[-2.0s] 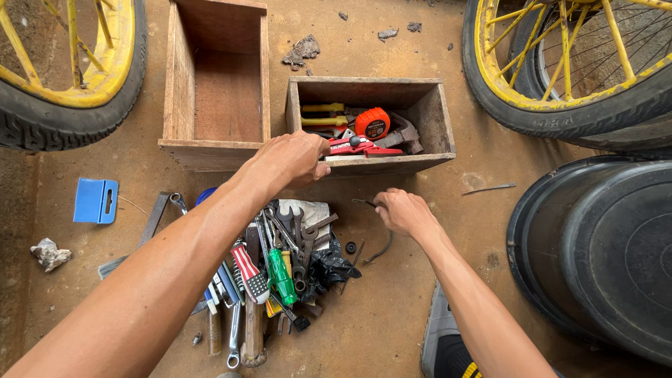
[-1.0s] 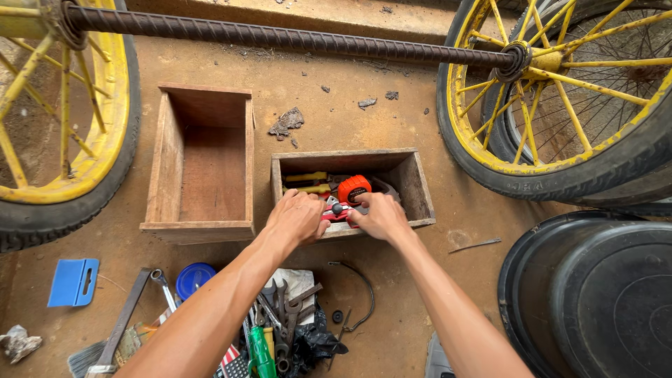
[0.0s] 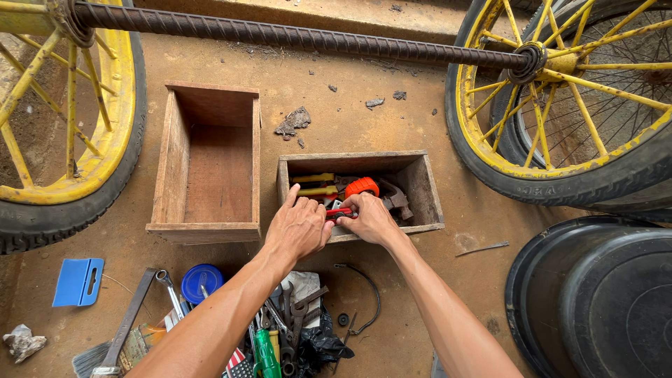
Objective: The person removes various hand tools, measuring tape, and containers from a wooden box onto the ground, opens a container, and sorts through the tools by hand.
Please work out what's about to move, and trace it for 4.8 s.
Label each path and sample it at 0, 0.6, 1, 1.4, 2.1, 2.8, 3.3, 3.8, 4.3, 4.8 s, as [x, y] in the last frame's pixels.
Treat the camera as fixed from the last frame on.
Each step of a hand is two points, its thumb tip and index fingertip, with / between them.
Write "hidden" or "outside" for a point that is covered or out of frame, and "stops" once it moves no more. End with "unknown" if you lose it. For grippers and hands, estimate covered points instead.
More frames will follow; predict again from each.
red utility knife: [340, 213] [348, 209] [363, 206] [357, 221] [346, 264] [335, 278] [334, 277] [343, 281] stops
left hand: [332, 224]/[314, 216] [318, 224]/[313, 206] [322, 223]/[321, 197] [335, 230]/[336, 223] [328, 254]/[326, 249] [314, 268]/[322, 246] [310, 269]/[325, 245] [312, 269]/[323, 247] [320, 264]/[324, 239] [340, 226]/[341, 202]
right hand: [340, 222]/[345, 210] [355, 204]/[358, 196] [375, 196]/[376, 187] [373, 206]/[370, 199] [354, 278]/[353, 251] [341, 297]/[349, 280] [339, 297]/[347, 278] [351, 307]/[363, 299] [415, 231]/[412, 216] [415, 207]/[413, 188]

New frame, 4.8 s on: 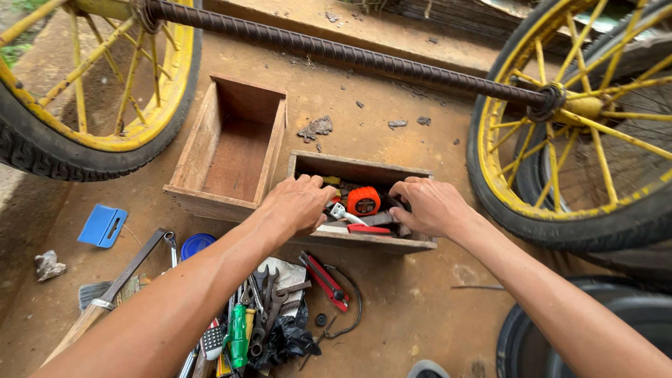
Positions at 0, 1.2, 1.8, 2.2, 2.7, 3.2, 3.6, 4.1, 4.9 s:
orange tape measure: [363, 202] [371, 194] [381, 190] [377, 194] [354, 206] [337, 204] [333, 207] [314, 268] [312, 259]
left hand: [322, 218]/[327, 197] [352, 214]/[351, 196] [349, 222]/[349, 193] [356, 217]/[350, 185] [336, 221]/[341, 202] [327, 197]/[317, 201] [319, 197]/[309, 207] [318, 256]/[298, 262] [306, 244]/[287, 233]
right hand: [393, 212]/[397, 196] [378, 202]/[377, 180] [387, 204]/[388, 180] [384, 208]/[386, 180] [364, 203]/[369, 181] [352, 212]/[351, 186] [351, 247]/[351, 214] [355, 258]/[355, 221] [355, 244]/[348, 217]

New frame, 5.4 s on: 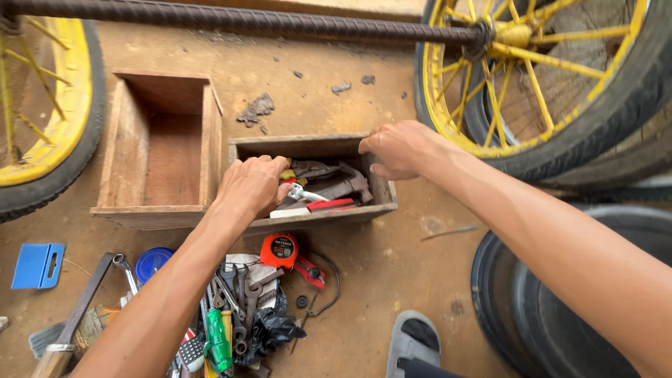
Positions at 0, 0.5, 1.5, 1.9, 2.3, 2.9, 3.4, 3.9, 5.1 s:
red utility knife: [330, 205] [330, 205] [343, 200] [342, 199] [341, 187] [338, 184] [319, 212] [282, 265] [282, 283]
silver brake lever: [307, 194] [307, 194] [307, 194] [307, 194] [307, 194] [307, 194] hidden hidden [327, 196]
left hand: [291, 184]/[281, 168] [299, 189]/[292, 177] [304, 195]/[294, 206] [302, 194]/[292, 207] [303, 194]/[293, 204] [299, 166]/[298, 169] [279, 183]/[278, 191] [244, 252]/[246, 257] [308, 207]/[291, 197]
right hand: [377, 169]/[365, 149] [336, 194]/[334, 183] [334, 200]/[323, 200] [334, 197]/[327, 196] [321, 180]/[317, 179] [309, 166]/[304, 164] [305, 200]/[301, 197] [300, 219]/[293, 211] [324, 191]/[325, 182]

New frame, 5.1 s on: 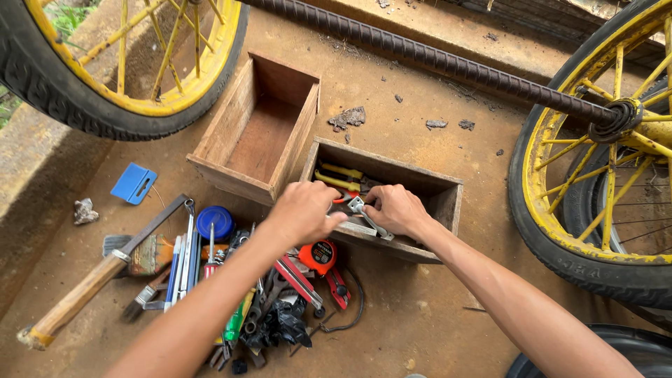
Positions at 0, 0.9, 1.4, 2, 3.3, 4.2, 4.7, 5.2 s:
silver brake lever: [366, 216] [364, 207] [364, 208] [371, 204] [359, 221] [268, 284] [254, 296] [263, 302]
left hand: [345, 219]/[334, 204] [348, 234]/[339, 203] [351, 232]/[339, 204] [351, 233]/[338, 205] [334, 211]/[337, 195] [243, 267]/[252, 263] [246, 268]/[247, 257] [327, 214]/[322, 207]
right hand: [365, 211]/[370, 203] [366, 219]/[372, 207] [364, 218]/[371, 214] [363, 208]/[373, 209] [350, 222]/[358, 223] [309, 231]/[313, 233] [353, 216]/[357, 211] [382, 207]/[387, 195]

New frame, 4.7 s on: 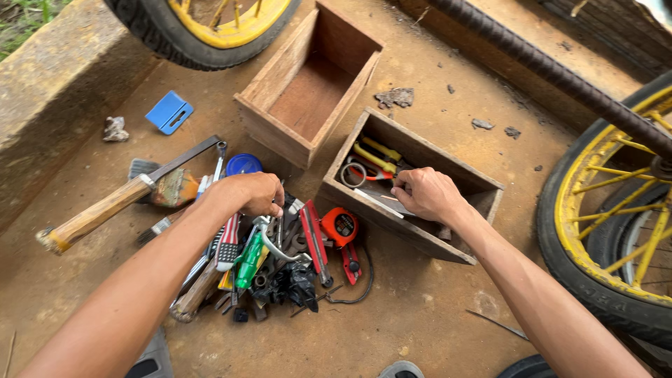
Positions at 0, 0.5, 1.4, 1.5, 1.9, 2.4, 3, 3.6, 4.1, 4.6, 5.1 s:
yellow-handled pruning shears: [383, 158] [383, 158] [382, 156] [379, 155] [378, 157] [388, 158] [390, 141] [357, 178] [360, 167] [339, 191] [299, 234]
left hand: [278, 216]/[280, 206] [373, 182]/[369, 174] [390, 167]/[376, 167] [390, 166]/[376, 166] [386, 167]/[374, 167] [383, 162]/[372, 165] [388, 128]/[388, 115] [345, 186]/[328, 158] [341, 211]/[341, 98] [305, 214]/[319, 141] [264, 253]/[267, 207]
right hand: [396, 191]/[399, 187] [424, 190]/[432, 180] [389, 166]/[401, 158] [387, 167]/[398, 159] [387, 168]/[397, 165] [397, 175]/[403, 166] [387, 152]/[404, 142] [357, 192]/[367, 160] [342, 201]/[369, 123] [336, 223]/[339, 141] [382, 179]/[381, 164]

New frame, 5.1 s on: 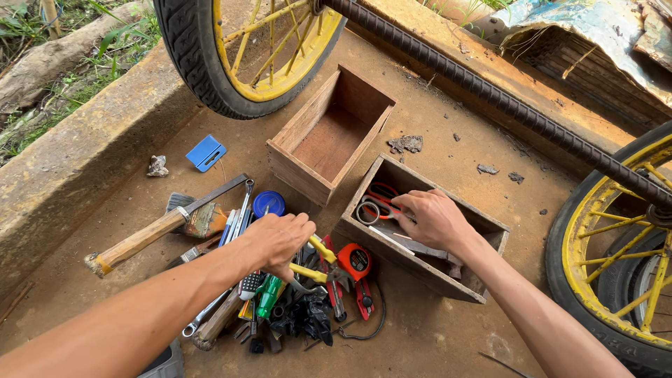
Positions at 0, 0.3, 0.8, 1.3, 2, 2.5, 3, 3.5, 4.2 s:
metal ring: [368, 212] [368, 212] [368, 212] [371, 210] [382, 216] [363, 244] stops
left hand: [290, 282]/[294, 239] [280, 277]/[297, 228] [334, 246]/[352, 205] [332, 244]/[349, 207] [329, 242]/[350, 206] [328, 224]/[347, 208] [341, 236]/[347, 211] [385, 254]/[393, 205] [360, 251]/[388, 216]
right hand: [399, 215]/[397, 201] [408, 214]/[405, 201] [400, 223]/[391, 218] [390, 228]/[389, 228] [391, 217]/[405, 219] [373, 246]/[366, 243] [404, 202]/[401, 198] [411, 220]/[417, 200] [405, 220]/[402, 203]

